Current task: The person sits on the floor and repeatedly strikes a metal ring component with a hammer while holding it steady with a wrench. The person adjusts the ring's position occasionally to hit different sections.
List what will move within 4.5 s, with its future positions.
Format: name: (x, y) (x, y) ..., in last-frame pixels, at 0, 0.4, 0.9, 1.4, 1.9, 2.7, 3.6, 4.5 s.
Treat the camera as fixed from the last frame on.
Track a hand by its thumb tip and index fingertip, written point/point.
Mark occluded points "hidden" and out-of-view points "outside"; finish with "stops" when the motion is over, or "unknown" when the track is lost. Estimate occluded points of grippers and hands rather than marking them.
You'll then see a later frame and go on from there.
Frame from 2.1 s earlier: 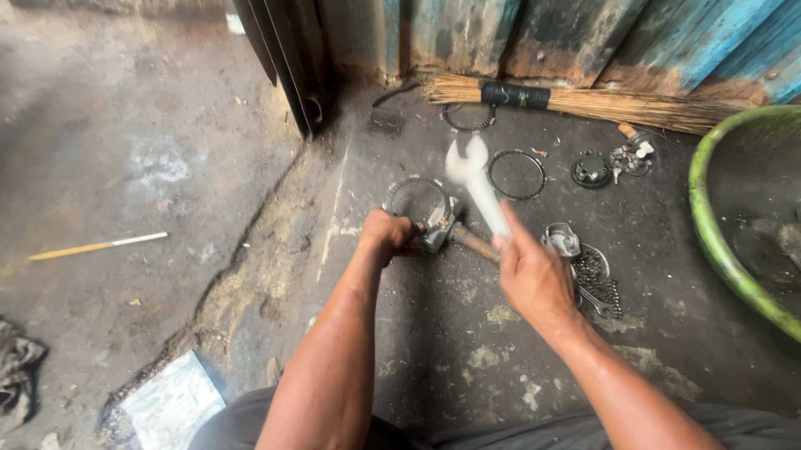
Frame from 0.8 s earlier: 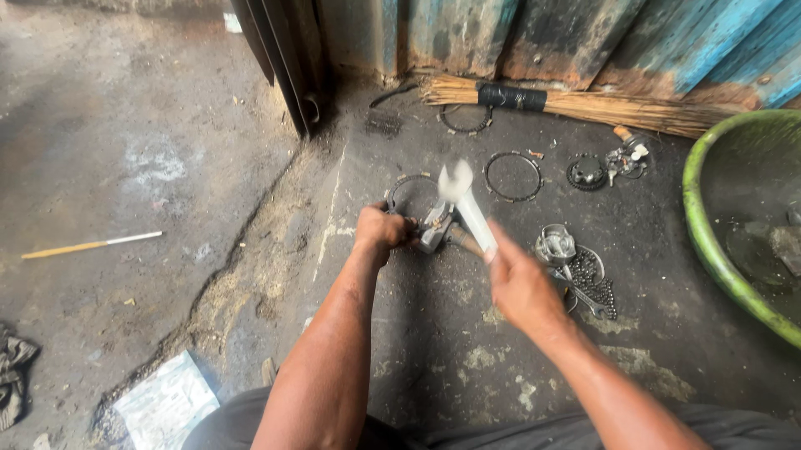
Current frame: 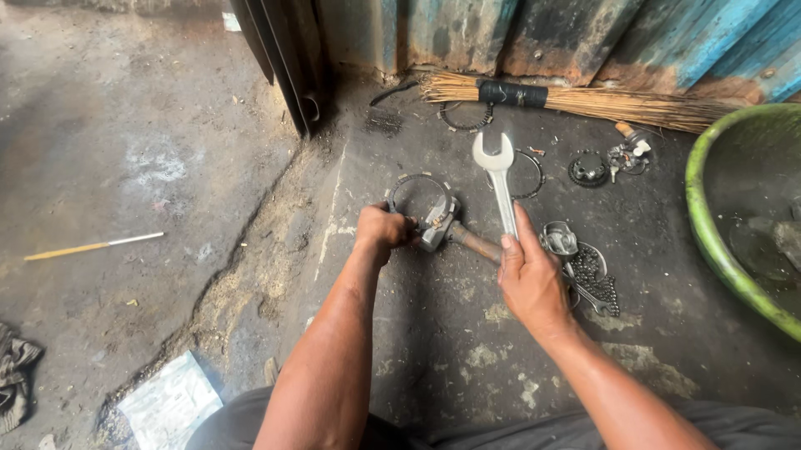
large silver open-end wrench: (506, 210) (487, 218) (478, 229) (469, 244) (482, 223) (479, 283) (465, 306) (474, 239)
dark metal ring with tabs: (419, 201) (418, 201) (416, 203) (419, 200) (418, 201) (404, 164) (422, 200) (419, 202)
left hand: (411, 221)/(394, 207) (412, 220)/(395, 210) (414, 217)/(403, 210) (412, 220)/(407, 215) (412, 221)/(406, 218) (398, 186)/(387, 169) (407, 215)/(397, 197) (415, 231)/(393, 198)
right hand: (506, 244)/(518, 207) (497, 250)/(506, 214) (492, 260)/(495, 221) (483, 271)/(487, 238) (494, 258)/(501, 225) (489, 307)/(494, 305) (507, 330)/(492, 297) (497, 267)/(498, 273)

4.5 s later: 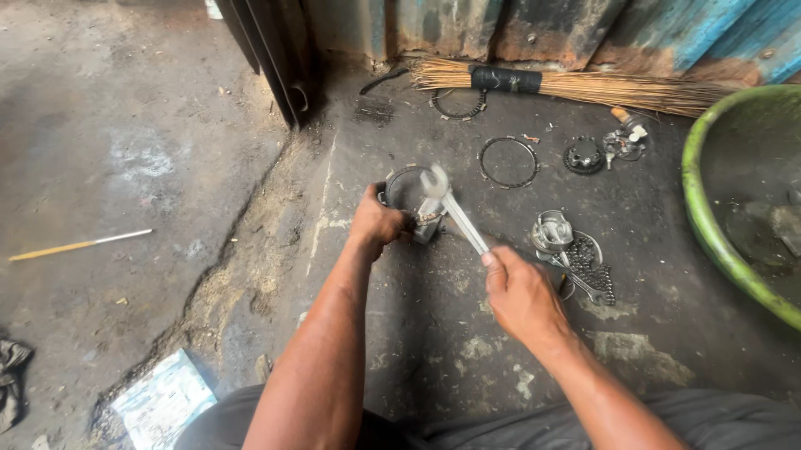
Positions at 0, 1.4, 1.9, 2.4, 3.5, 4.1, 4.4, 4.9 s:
large silver open-end wrench: (468, 230) (467, 236) (484, 205) (466, 238) (467, 225) (468, 228) (470, 237) (476, 235)
left hand: (409, 222)/(386, 189) (398, 214)/(382, 191) (397, 215)/(376, 185) (397, 213)/(384, 187) (394, 214)/(374, 183) (411, 215)/(375, 196) stops
right hand: (492, 258)/(493, 263) (485, 258)/(488, 258) (492, 250)/(496, 227) (483, 269)/(484, 247) (479, 260)/(479, 236) (480, 260)/(477, 235) (479, 264)/(482, 244) (489, 263)/(496, 242)

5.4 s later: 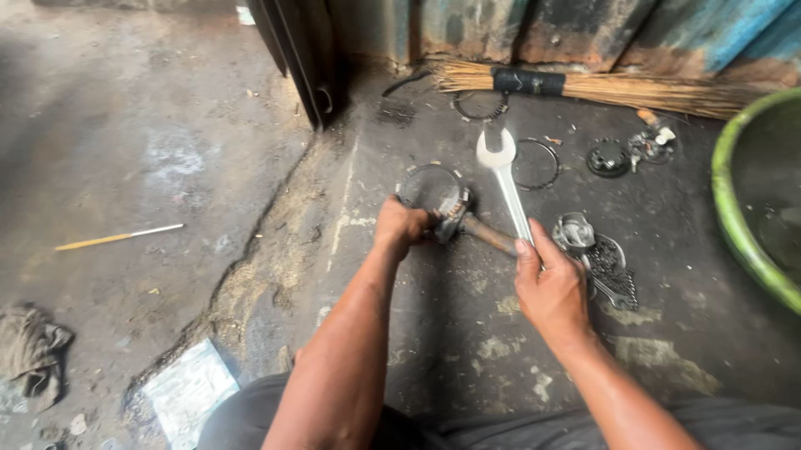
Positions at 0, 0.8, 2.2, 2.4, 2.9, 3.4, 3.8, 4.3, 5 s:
large silver open-end wrench: (514, 207) (484, 240) (483, 243) (490, 233) (499, 211) (487, 234) (504, 212) (486, 239) (495, 225)
left hand: (433, 218)/(402, 206) (435, 215)/(410, 207) (435, 206)/(399, 197) (432, 210)/(414, 207) stops
right hand: (516, 250)/(521, 228) (502, 268)/(505, 246) (496, 271)/(498, 245) (505, 261)/(505, 233) (502, 250)/(508, 209) (501, 256)/(505, 218) (511, 254)/(516, 215) (496, 261)/(502, 225) (497, 259)/(506, 226)

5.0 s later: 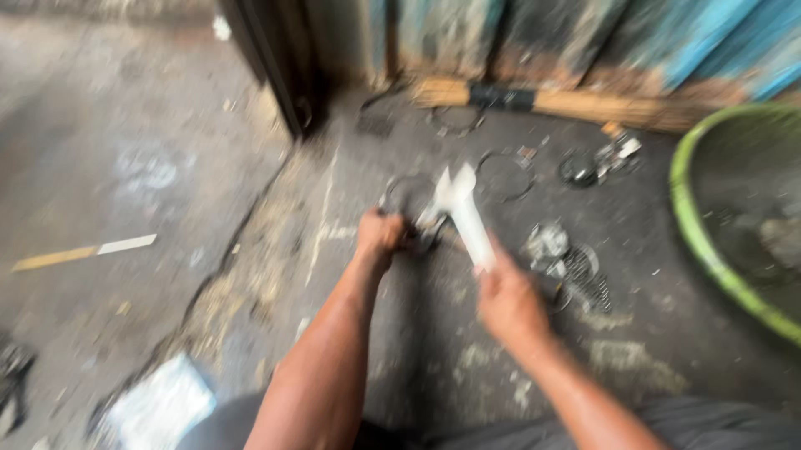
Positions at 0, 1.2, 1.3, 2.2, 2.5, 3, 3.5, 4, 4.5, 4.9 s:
large silver open-end wrench: (474, 234) (469, 251) (469, 248) (466, 250) (478, 228) (461, 247) (493, 218) (461, 248) (488, 225) (463, 250)
left hand: (408, 221)/(398, 213) (415, 221)/(407, 216) (416, 222)/(407, 222) (416, 223)/(411, 222) (411, 225)/(409, 227) (413, 223)/(409, 220) stops

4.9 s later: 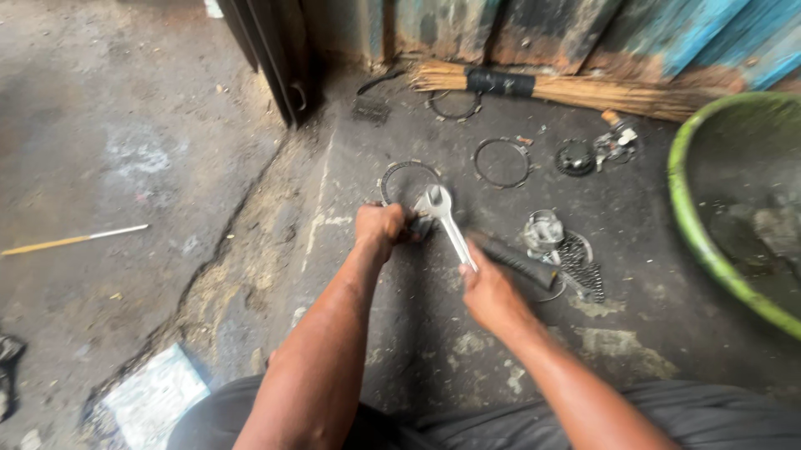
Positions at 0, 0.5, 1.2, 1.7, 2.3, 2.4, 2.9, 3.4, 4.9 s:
large silver open-end wrench: (458, 239) (479, 214) (489, 211) (458, 235) (463, 238) (477, 223) (473, 228) (467, 217) (494, 206)
left hand: (410, 211)/(401, 210) (406, 211)/(405, 210) (409, 214)/(403, 209) (408, 214)/(400, 213) (407, 214)/(400, 212) (409, 213)/(395, 208) (406, 219)/(382, 182) stops
right hand: (467, 250)/(474, 213) (481, 252)/(489, 216) (484, 252)/(494, 219) (467, 255)/(472, 216) (470, 259)/(476, 224) (478, 245)/(485, 209) (486, 263)/(480, 229) (479, 250)/(480, 217) (489, 257)/(499, 228)

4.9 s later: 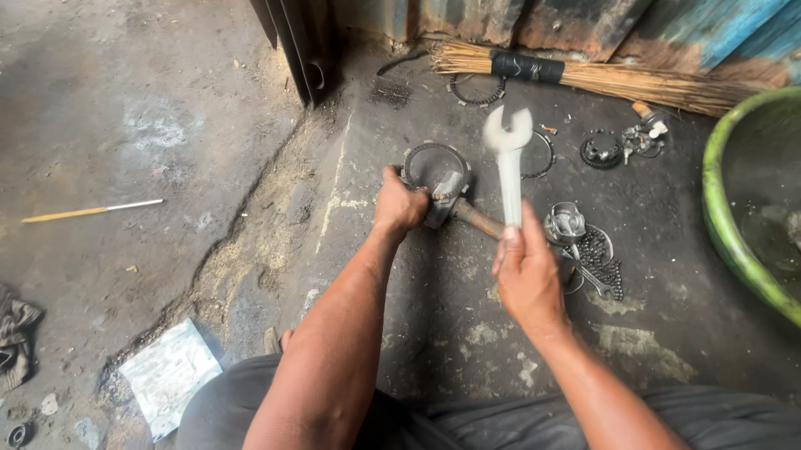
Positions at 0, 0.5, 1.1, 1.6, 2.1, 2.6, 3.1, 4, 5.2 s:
large silver open-end wrench: (512, 196) (478, 228) (490, 213) (484, 214) (501, 198) (474, 219) (500, 202) (487, 199) (484, 216)
right hand: (504, 247)/(516, 219) (488, 243)/(495, 213) (497, 240)/(510, 212) (493, 241)/(500, 206) (494, 237)/(506, 197) (485, 242)/(492, 205) (491, 242)/(504, 199) (490, 247)/(501, 205) (499, 258)/(505, 216)

